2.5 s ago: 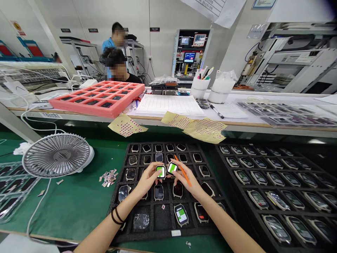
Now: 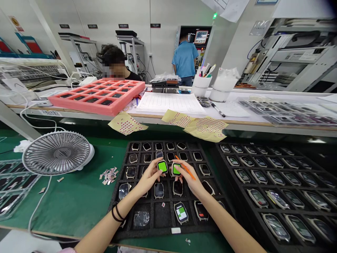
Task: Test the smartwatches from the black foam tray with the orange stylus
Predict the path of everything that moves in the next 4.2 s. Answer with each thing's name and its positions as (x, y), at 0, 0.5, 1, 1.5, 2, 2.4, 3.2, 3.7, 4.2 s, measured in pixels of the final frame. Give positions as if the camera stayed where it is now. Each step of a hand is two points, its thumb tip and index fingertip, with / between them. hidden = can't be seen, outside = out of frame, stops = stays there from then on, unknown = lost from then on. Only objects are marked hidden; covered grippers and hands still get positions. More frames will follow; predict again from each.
orange stylus: (185, 168) (185, 168) (185, 168) (179, 173) (183, 176) (182, 176) (194, 177) stops
silver smartwatch: (163, 167) (163, 167) (163, 169) (164, 176) (166, 178) (167, 180) (162, 173) (164, 176) (165, 175)
silver smartwatch: (176, 169) (176, 169) (175, 169) (170, 175) (171, 177) (173, 179) (168, 173) (170, 174) (170, 174)
left hand: (164, 170)/(163, 158) (167, 175)/(163, 158) (167, 177)/(165, 162) (167, 180)/(172, 169) (172, 182)/(173, 169) (172, 184)/(175, 171) (169, 180)/(169, 166) stops
right hand: (175, 166)/(172, 162) (176, 165)/(172, 162) (175, 166)/(171, 162) (169, 176)/(165, 163) (171, 179)/(166, 169) (170, 181)/(166, 170) (194, 166)/(181, 180) (193, 168)/(181, 183) (193, 167)/(181, 183)

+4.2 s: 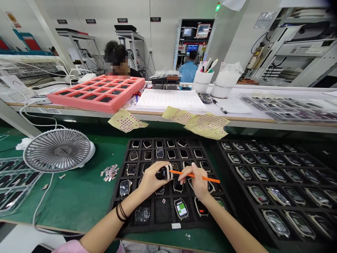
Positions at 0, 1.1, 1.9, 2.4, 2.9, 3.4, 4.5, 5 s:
orange stylus: (195, 176) (221, 203) (209, 213) (217, 187) (195, 162) (188, 166) stops
silver smartwatch: (165, 172) (145, 215) (142, 214) stops
silver smartwatch: (171, 171) (165, 210) stops
silver smartwatch: (181, 208) (181, 208) (183, 209) (182, 199) (165, 161) (164, 162) (163, 167) (163, 167)
silver smartwatch: (201, 207) (201, 207) (201, 210) (206, 185) (181, 160) (177, 165) (174, 167) (175, 167)
left hand: (170, 179)/(170, 165) (150, 231)/(155, 205) (182, 216)/(178, 203) (181, 209)/(179, 194) (168, 166)/(165, 155) (166, 165)/(165, 155) (166, 165)/(166, 160) (164, 164)/(166, 159)
right hand: (193, 165)/(181, 181) (214, 194)/(207, 198) (202, 203)/(194, 197) (210, 179)/(202, 175) (184, 159)/(179, 153) (175, 168)/(175, 158) (177, 168)/(173, 161) (177, 167)/(174, 161)

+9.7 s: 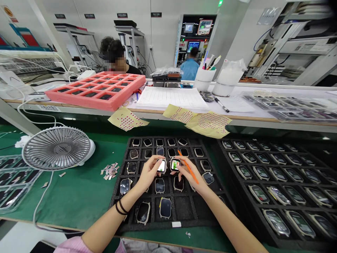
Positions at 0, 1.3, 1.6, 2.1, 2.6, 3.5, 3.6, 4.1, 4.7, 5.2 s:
silver smartwatch: (175, 164) (178, 165) (179, 166) (176, 163) (182, 166) (183, 166) (180, 164) (176, 164) (175, 162) (179, 163)
left hand: (163, 160)/(164, 159) (169, 167)/(169, 160) (166, 163)/(168, 159) (168, 165)/(165, 159) (170, 169)/(168, 161) (168, 166)/(167, 154) stops

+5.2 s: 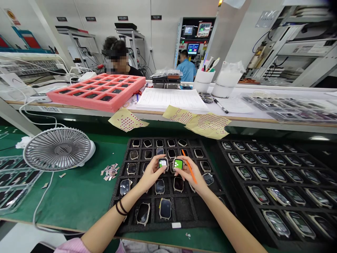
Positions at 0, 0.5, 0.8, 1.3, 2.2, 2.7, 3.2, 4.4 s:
orange stylus: (189, 166) (190, 166) (191, 166) (189, 166) (189, 167) (185, 167) (181, 172) (191, 169)
silver smartwatch: (163, 164) (163, 164) (163, 164) (164, 162) (164, 165) (166, 167) (167, 173) (167, 176)
silver smartwatch: (179, 164) (179, 165) (180, 165) (178, 164) (178, 166) (174, 167) (172, 171) (173, 174)
left hand: (167, 165)/(166, 157) (168, 167)/(166, 157) (168, 167)/(166, 157) (168, 171)/(165, 155) (167, 169)/(166, 158) (170, 173)/(170, 161) (172, 181)/(173, 166) (174, 183)/(174, 167)
right hand: (175, 168)/(177, 160) (178, 165)/(178, 160) (179, 163)/(178, 160) (175, 168)/(177, 159) (178, 164)/(176, 159) (177, 166)/(173, 160) (172, 175)/(168, 165) (186, 164)/(176, 160)

